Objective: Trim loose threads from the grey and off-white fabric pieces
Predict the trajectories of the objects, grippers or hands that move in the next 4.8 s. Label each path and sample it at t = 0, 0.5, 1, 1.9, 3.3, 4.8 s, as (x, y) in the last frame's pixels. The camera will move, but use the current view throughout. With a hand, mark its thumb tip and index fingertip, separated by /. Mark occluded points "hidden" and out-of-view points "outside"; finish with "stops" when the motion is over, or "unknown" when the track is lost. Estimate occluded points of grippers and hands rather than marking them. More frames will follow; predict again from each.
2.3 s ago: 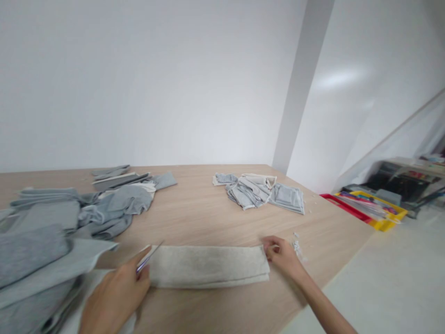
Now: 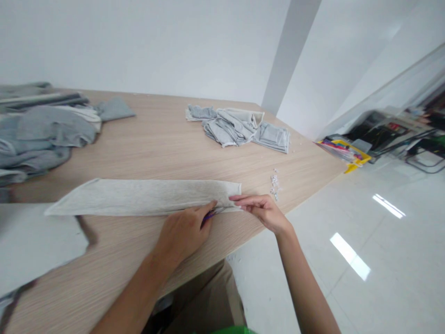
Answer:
long off-white fabric piece: (151, 197) (151, 197) (165, 194) (174, 193) (180, 191) (178, 193)
purple thread snips: (209, 215) (209, 216) (218, 209) (221, 201) (225, 215) (224, 215)
left hand: (209, 216)/(214, 202) (209, 216)/(214, 201) (222, 213)/(225, 200) (236, 208)/(234, 207) (231, 215)/(234, 201) (233, 213)/(235, 208)
right hand: (245, 209)/(237, 204) (237, 203)/(235, 196) (237, 201)/(242, 200) (237, 207)/(238, 206) stops

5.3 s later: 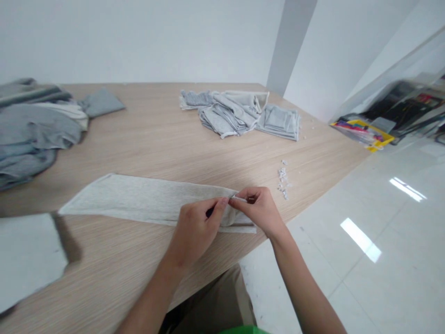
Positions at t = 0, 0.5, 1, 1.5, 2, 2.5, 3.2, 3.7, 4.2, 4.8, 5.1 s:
long off-white fabric piece: (161, 200) (160, 200) (158, 201) (157, 203) (158, 203) (156, 203) (157, 204) (156, 202) (153, 205) (151, 205) (147, 209)
purple thread snips: (212, 210) (213, 204) (204, 214) (190, 232) (193, 236) (195, 233) (211, 235) (215, 230) (211, 229) (225, 230) (215, 221)
left hand: (228, 201)/(230, 209) (230, 195)/(229, 208) (212, 207)/(215, 208) (197, 230)/(202, 222) (202, 234)/(207, 223) (202, 233)/(205, 222) (211, 237)/(214, 220) (209, 235)/(216, 221) (207, 234)/(211, 224) (219, 237)/(228, 224) (224, 227)/(225, 228)
right hand: (229, 201)/(232, 206) (229, 199)/(232, 203) (231, 210)/(232, 211) (233, 212)/(234, 211) (233, 212)/(235, 212) (234, 210)/(236, 210) (248, 215)/(244, 211) (261, 235)/(256, 228) (248, 233)/(241, 231) (243, 225)/(243, 229) (251, 238)/(243, 229)

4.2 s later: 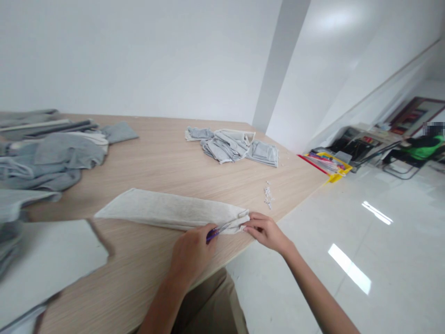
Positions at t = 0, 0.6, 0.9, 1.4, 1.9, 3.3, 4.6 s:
purple thread snips: (217, 231) (228, 231) (222, 222) (221, 225) (222, 227) (224, 235) (218, 238)
left hand: (214, 234)/(216, 228) (224, 236)/(230, 226) (229, 224)/(228, 228) (230, 227)/(227, 235) (229, 228)/(227, 236) (230, 240)/(229, 242) (231, 241)/(230, 242)
right hand: (246, 230)/(240, 231) (242, 222)/(241, 228) (249, 227)/(243, 225) (241, 226)/(243, 219) (241, 230)/(242, 223) (240, 236)/(238, 238) (237, 238)/(232, 239)

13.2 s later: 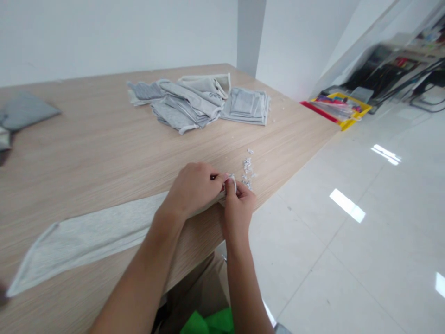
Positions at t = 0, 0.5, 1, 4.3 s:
long off-white fabric piece: (125, 225) (118, 227) (107, 232) (137, 227)
purple thread snips: (215, 177) (205, 176) (192, 187) (188, 187)
left hand: (225, 175)/(220, 187) (219, 172)/(217, 182) (210, 183)/(210, 190) (201, 191)/(199, 197)
right hand: (230, 179)/(220, 188) (226, 181)/(220, 196) (221, 186)/(214, 197) (212, 201)/(207, 193)

